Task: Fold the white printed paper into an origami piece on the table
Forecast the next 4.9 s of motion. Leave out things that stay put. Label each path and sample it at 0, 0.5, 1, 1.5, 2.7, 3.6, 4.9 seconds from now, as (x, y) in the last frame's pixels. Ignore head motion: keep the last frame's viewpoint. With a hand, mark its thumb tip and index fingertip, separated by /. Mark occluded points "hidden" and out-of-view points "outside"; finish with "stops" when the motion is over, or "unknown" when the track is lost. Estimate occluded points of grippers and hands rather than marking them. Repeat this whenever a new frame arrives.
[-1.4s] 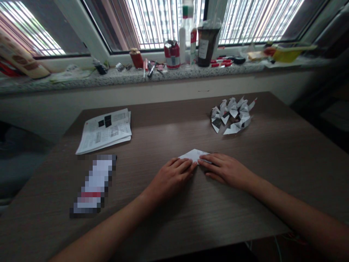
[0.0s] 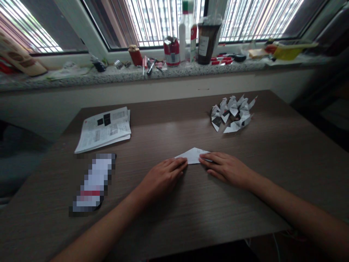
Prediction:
left hand: (181, 174)/(189, 165) (187, 173)/(195, 163) (181, 174)/(189, 164) (185, 166)/(189, 165) (186, 159)/(187, 159) (187, 160)/(187, 161) (188, 175)/(195, 163)
right hand: (209, 172)/(199, 162) (214, 177)/(203, 161) (218, 173)/(207, 161) (209, 163)/(207, 160) (207, 158)/(206, 160) (206, 159)/(205, 161) (204, 167)/(195, 158)

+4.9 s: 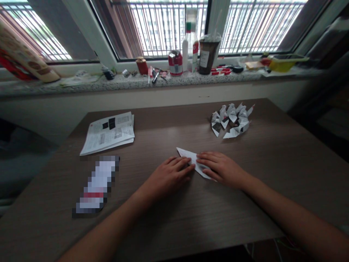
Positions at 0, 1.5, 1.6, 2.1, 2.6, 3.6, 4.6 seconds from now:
left hand: (189, 178)/(196, 167) (188, 174)/(193, 168) (188, 174)/(193, 168) (190, 174)/(193, 170) (190, 171)/(191, 169) (187, 173)/(191, 168) (188, 177)/(193, 170)
right hand: (204, 171)/(196, 162) (202, 173)/(195, 165) (201, 173)/(196, 166) (199, 172)/(197, 171) (199, 169)/(197, 169) (200, 170)/(195, 168) (203, 174)/(194, 167)

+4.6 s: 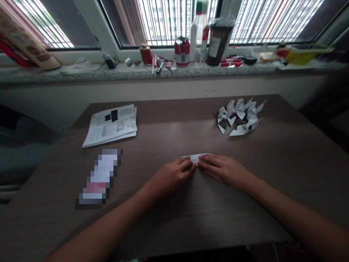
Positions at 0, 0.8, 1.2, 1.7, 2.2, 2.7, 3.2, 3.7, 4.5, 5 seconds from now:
left hand: (191, 174)/(197, 167) (190, 175)/(199, 166) (191, 175)/(198, 166) (190, 173)/(198, 166) (182, 178)/(192, 167) (184, 182)/(191, 168) (188, 184)/(194, 166) (187, 186)/(193, 167) (186, 181)/(190, 163) (186, 180)/(192, 164)
right hand: (206, 172)/(198, 164) (207, 175)/(198, 164) (214, 181)/(203, 163) (209, 182)/(200, 161) (208, 184)/(198, 163) (206, 183)/(197, 162) (194, 181)/(191, 155) (197, 179)/(194, 154) (208, 175)/(201, 158) (206, 183)/(198, 167)

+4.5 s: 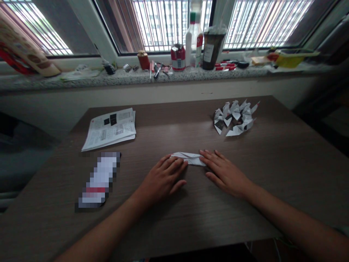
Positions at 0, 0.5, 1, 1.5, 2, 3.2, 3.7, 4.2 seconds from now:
left hand: (185, 182)/(189, 164) (185, 180)/(190, 164) (186, 179)/(191, 164) (185, 175)/(190, 164) (190, 167)/(189, 155) (185, 166)/(187, 157) (186, 163)/(191, 158) (187, 165)/(190, 162)
right hand: (206, 175)/(199, 159) (205, 183)/(196, 167) (208, 171)/(202, 163) (201, 166)/(192, 160) (202, 168)/(194, 164) (200, 165)/(193, 161) stops

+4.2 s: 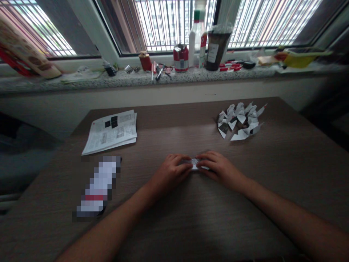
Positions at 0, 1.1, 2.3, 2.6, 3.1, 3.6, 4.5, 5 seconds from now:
left hand: (189, 171)/(192, 168) (190, 167)/(191, 167) (187, 162)/(185, 162) (187, 163)/(186, 163) (187, 161)/(184, 162) (184, 161)/(185, 165) (189, 168)/(190, 169) (186, 167)/(187, 168)
right hand: (201, 171)/(197, 168) (200, 167)/(200, 167) (206, 163)/(206, 166) (204, 167)/(203, 167) (205, 165)/(205, 166) (206, 165)/(206, 167) (205, 170)/(205, 169) (207, 167)/(207, 168)

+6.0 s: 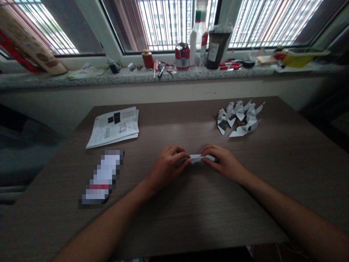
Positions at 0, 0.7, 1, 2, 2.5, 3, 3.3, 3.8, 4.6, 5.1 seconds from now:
white folded origami paper: (195, 158) (196, 160) (196, 160) (196, 161) (195, 161) (195, 163) (197, 166) stops
left hand: (189, 161)/(190, 159) (190, 161)/(189, 159) (190, 162)/(189, 159) (189, 162)/(190, 161) (190, 174)/(193, 164) (190, 174)/(194, 160) (192, 178)/(197, 163) (188, 173)/(196, 162) (188, 169)/(194, 154) (189, 162)/(192, 149)
right hand: (204, 160)/(202, 159) (202, 159)/(201, 159) (202, 161)/(201, 161) (203, 163)/(200, 162) (203, 171)/(198, 164) (204, 177)/(198, 171) (203, 168)/(194, 161) (203, 170)/(195, 162) (202, 179)/(194, 165) (201, 180)/(194, 165)

